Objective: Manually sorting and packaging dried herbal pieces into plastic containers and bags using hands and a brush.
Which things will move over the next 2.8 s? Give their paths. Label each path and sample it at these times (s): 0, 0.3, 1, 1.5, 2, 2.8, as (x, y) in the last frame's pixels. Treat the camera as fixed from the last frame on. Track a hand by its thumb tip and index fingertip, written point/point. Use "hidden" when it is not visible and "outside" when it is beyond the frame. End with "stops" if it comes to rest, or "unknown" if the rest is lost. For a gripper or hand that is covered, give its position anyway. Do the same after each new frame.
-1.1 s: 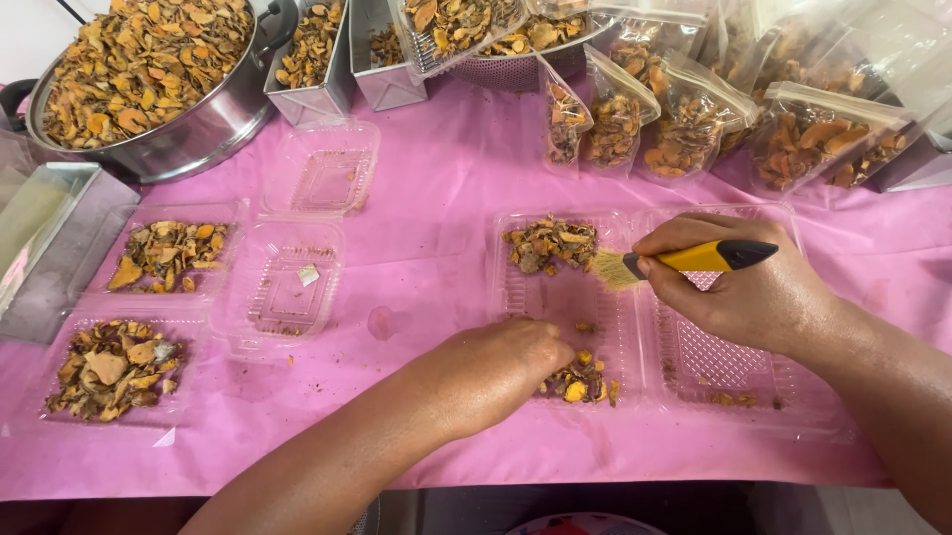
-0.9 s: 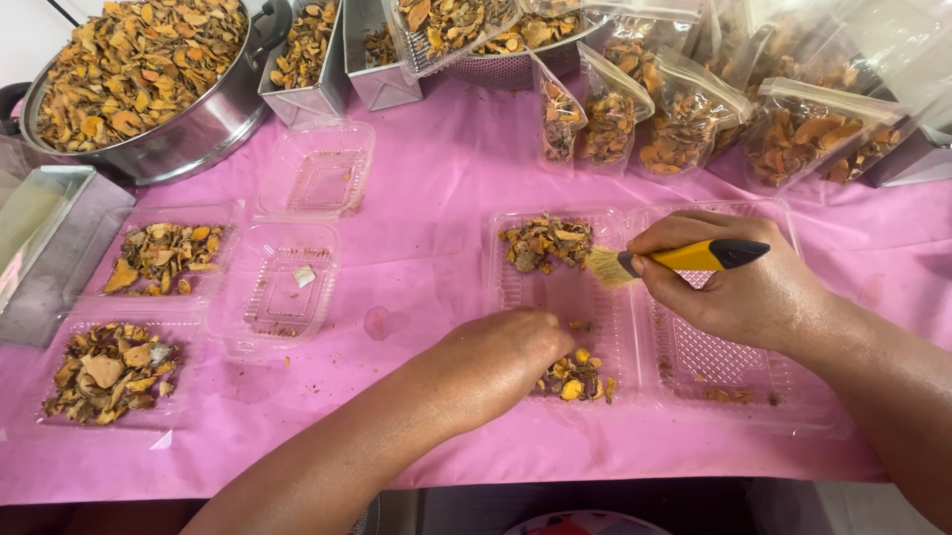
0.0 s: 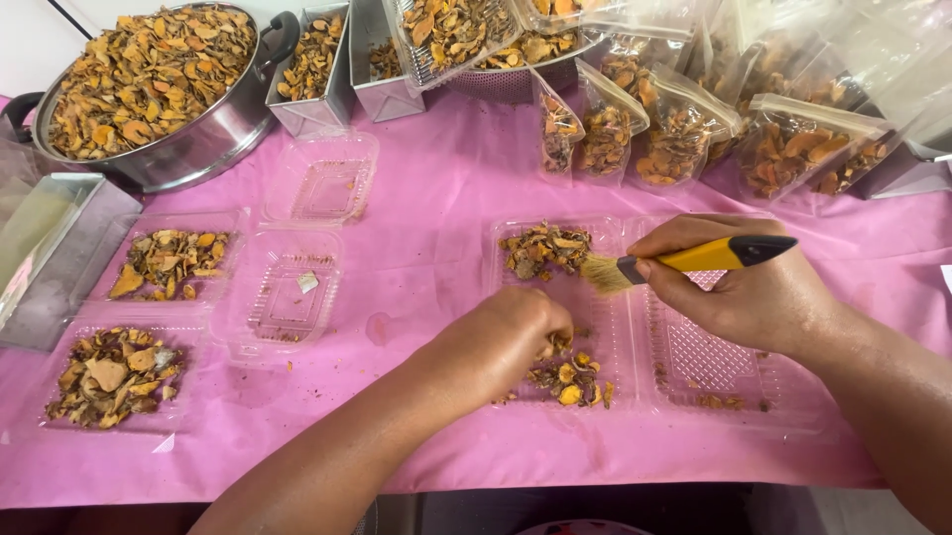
yellow and black paintbrush: (692, 259) (728, 250) (722, 267) (691, 320) (741, 248) (732, 220)
dried herb piece: (559, 343) (573, 308) (571, 307) (550, 286) (542, 246) hidden
left hand: (523, 345)/(563, 360) (564, 330)/(576, 290) (559, 303)/(563, 278) (546, 292)/(545, 266) (529, 264)/(529, 228) (582, 256)/(614, 236)
right hand: (638, 270)/(631, 259) (669, 256)/(654, 238) (665, 279)/(657, 267) (641, 331)/(622, 305) (696, 260)/(677, 248) (677, 222)/(669, 210)

